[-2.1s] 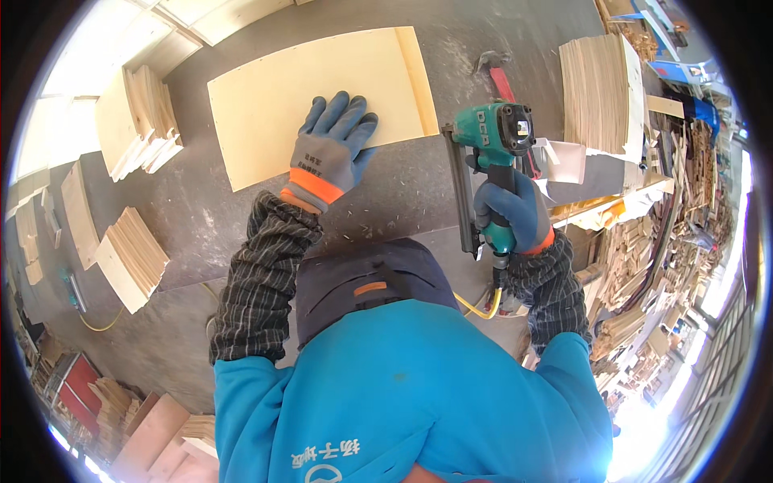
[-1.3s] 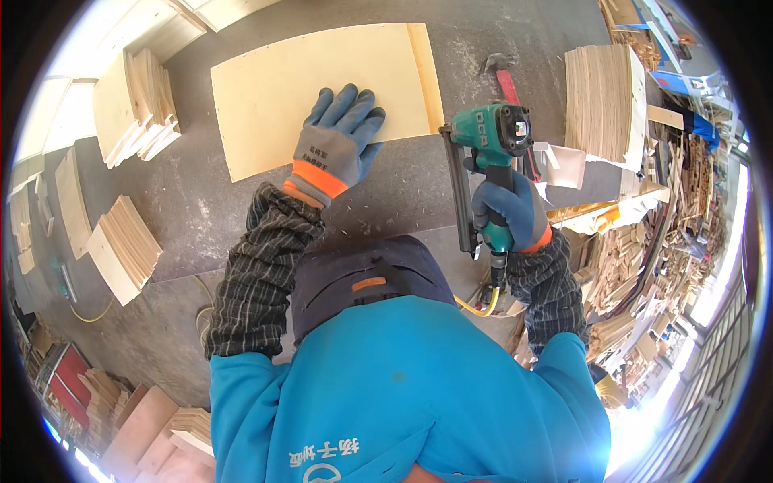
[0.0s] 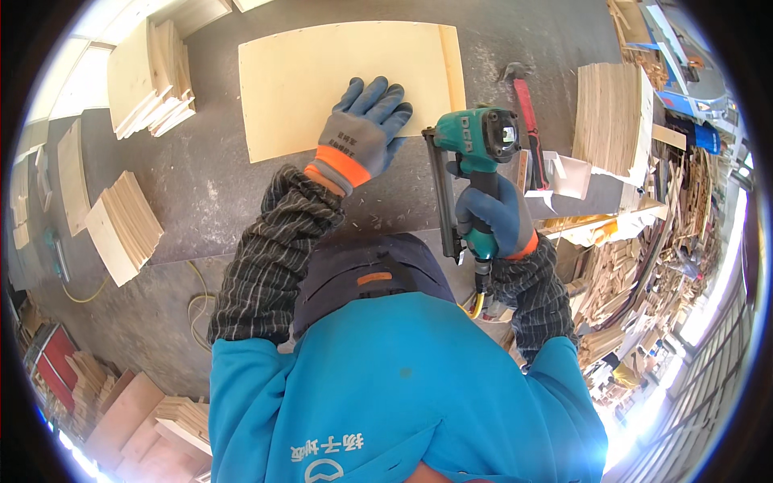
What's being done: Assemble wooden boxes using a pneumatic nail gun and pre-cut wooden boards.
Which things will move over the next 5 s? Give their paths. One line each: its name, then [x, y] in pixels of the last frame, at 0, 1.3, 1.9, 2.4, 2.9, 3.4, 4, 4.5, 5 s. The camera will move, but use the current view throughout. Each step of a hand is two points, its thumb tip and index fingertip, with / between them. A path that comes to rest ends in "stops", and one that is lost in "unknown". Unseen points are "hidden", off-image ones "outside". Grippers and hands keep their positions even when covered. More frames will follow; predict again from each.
teal pneumatic nail gun: [473, 169] [500, 197] [432, 181] [413, 173] [453, 179] [452, 177] [475, 198] [457, 208] [420, 185]
light wooden box: [350, 87] [352, 86] [346, 84] [346, 84] [346, 84] [346, 84] [346, 84] [370, 82] [383, 79]
left hand: [399, 131]/[406, 108] [370, 141]/[382, 110] [340, 138]/[351, 116] [340, 138]/[352, 115] [341, 139]/[352, 116] [339, 140]/[351, 116] [338, 141]/[349, 112] [322, 151]/[305, 114] [343, 150]/[328, 116]
right hand: [475, 197]/[460, 198] [491, 229]/[487, 233] [428, 212]/[414, 186] [411, 204]/[399, 204] [447, 204]/[434, 183] [446, 203]/[434, 178] [471, 222]/[454, 216] [450, 236]/[439, 209] [415, 213]/[402, 185]

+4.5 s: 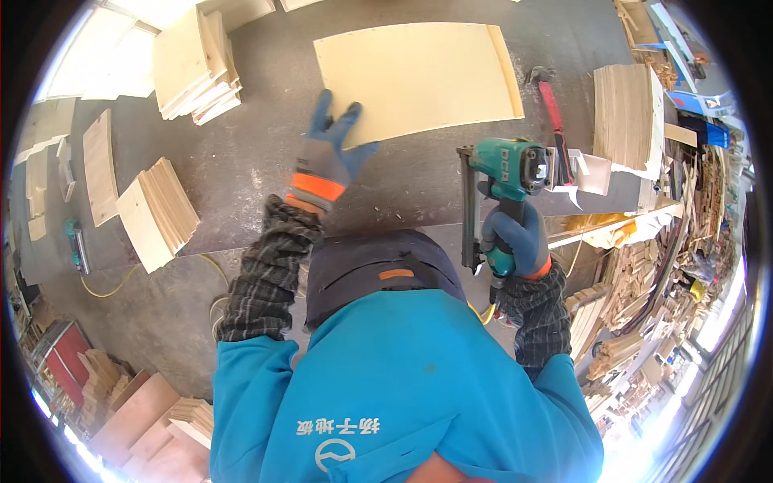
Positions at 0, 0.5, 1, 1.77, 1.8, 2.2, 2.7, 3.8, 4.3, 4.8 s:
teal pneumatic nail gun: [504, 193] [469, 171] [462, 172] [450, 174] [446, 174] [439, 172] [445, 177] [530, 208] [518, 169] [533, 169]
light wooden box: [418, 80] [429, 78] [426, 77] [426, 77] [426, 77] [426, 77] [426, 77] [420, 93] [549, 94] [532, 116]
left hand: [372, 142]/[357, 107] [393, 142]/[380, 109] [394, 142]/[380, 110] [382, 147]/[384, 110] [381, 147]/[384, 110] [375, 147]/[384, 109] [380, 146]/[386, 108] [323, 134]/[334, 95] [557, 355]/[580, 344] [609, 475]/[632, 469]
right hand: [500, 217]/[485, 195] [469, 195]/[453, 172] unknown

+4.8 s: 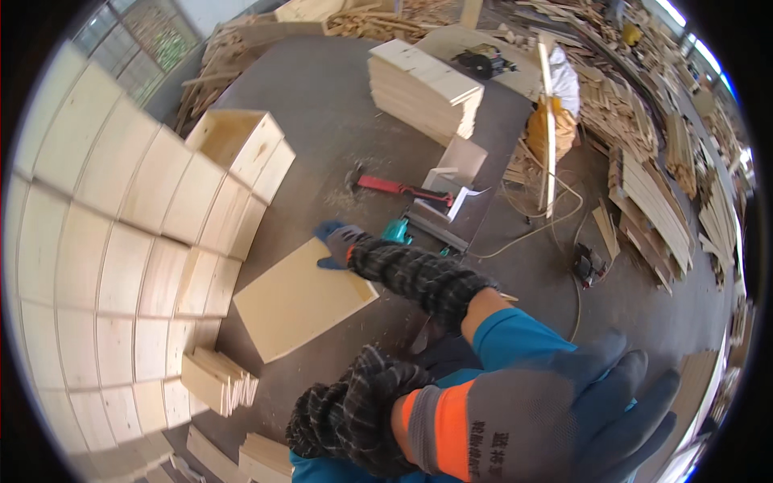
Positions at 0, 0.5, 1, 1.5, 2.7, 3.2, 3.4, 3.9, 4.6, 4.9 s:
teal pneumatic nail gun: [413, 237] [413, 237] [413, 237] [412, 242] [398, 270] [394, 267] [393, 267] [394, 269] [400, 267] [387, 283]
light wooden box: [302, 299] [332, 301] [331, 290] [313, 272] [304, 274] [311, 273] stops
left hand: [609, 442]/[656, 402] [309, 356]/[297, 342] [374, 352]/[334, 331] [359, 331]/[333, 316] [363, 292]/[341, 283] stops
right hand: [321, 263]/[320, 228] [360, 287]/[375, 262] [397, 311]/[391, 281] [428, 261]/[429, 241] [420, 283]/[419, 277] [412, 277]/[406, 266] [411, 277]/[405, 265] [412, 277]/[405, 267] [418, 276]/[407, 266] [408, 290]/[398, 280]

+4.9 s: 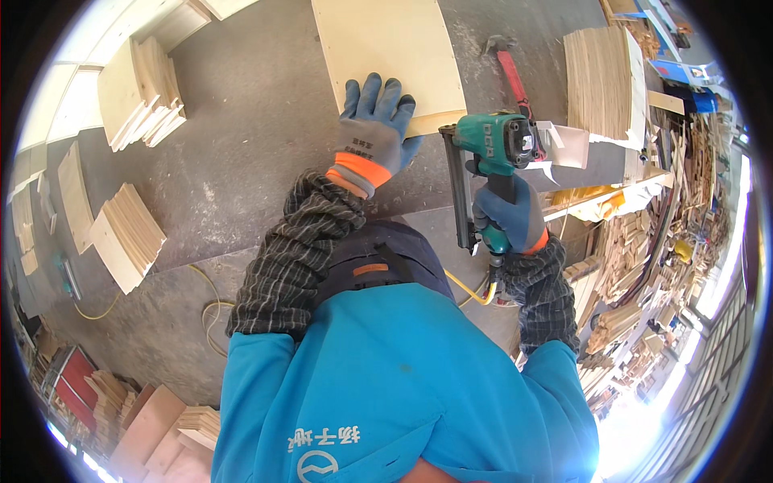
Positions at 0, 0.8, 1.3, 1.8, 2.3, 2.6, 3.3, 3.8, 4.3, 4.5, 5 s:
teal pneumatic nail gun: [492, 171] [493, 181] [458, 173] [457, 172] [452, 178] [427, 177] [428, 178] [507, 172] [490, 135] [492, 141] [492, 141]
light wooden box: [390, 58] [390, 58] [389, 65] [386, 61] [386, 61] [386, 61] [386, 61] [386, 61] [386, 61] [390, 48] [326, 97]
left hand: [418, 131]/[410, 101] [394, 145]/[395, 109] [368, 141]/[373, 115] [370, 141]/[374, 116] [371, 142]/[375, 115] [369, 142]/[376, 115] [369, 142]/[378, 114] [371, 142]/[376, 115] [362, 147]/[363, 114] [360, 140]/[333, 116] [313, 178]/[307, 160]
right hand: [484, 194]/[473, 168] [483, 204]/[471, 178] [450, 198]/[440, 174] [450, 197]/[440, 173] [445, 205]/[434, 179] [422, 205]/[413, 184] [421, 205]/[412, 184] [491, 182]/[496, 178] [479, 142]/[500, 122] [452, 121]/[466, 106] [410, 191]/[436, 127]

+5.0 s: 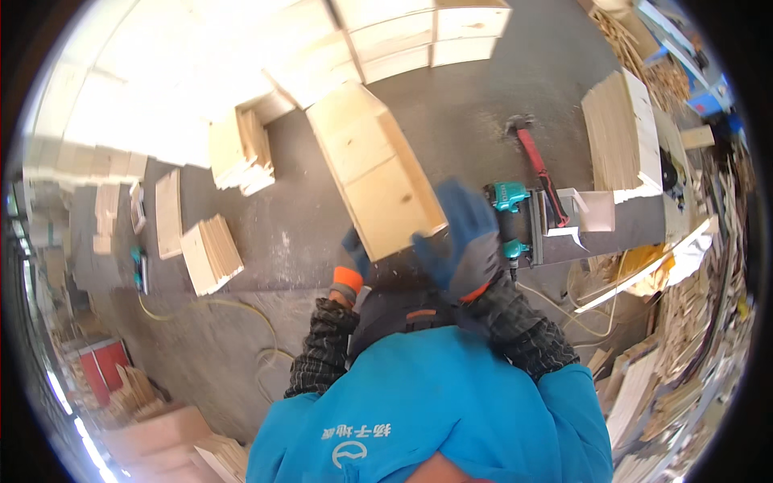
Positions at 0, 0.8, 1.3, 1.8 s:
light wooden box: [377, 171] [338, 218] [354, 206] [332, 190]
left hand: [371, 237]/[369, 224] [321, 248]/[350, 236] [325, 231]/[354, 218] [336, 239]/[342, 212]
right hand: [423, 237]/[441, 191] [415, 231]/[418, 231] [445, 255]/[458, 237] [438, 290]/[481, 251]

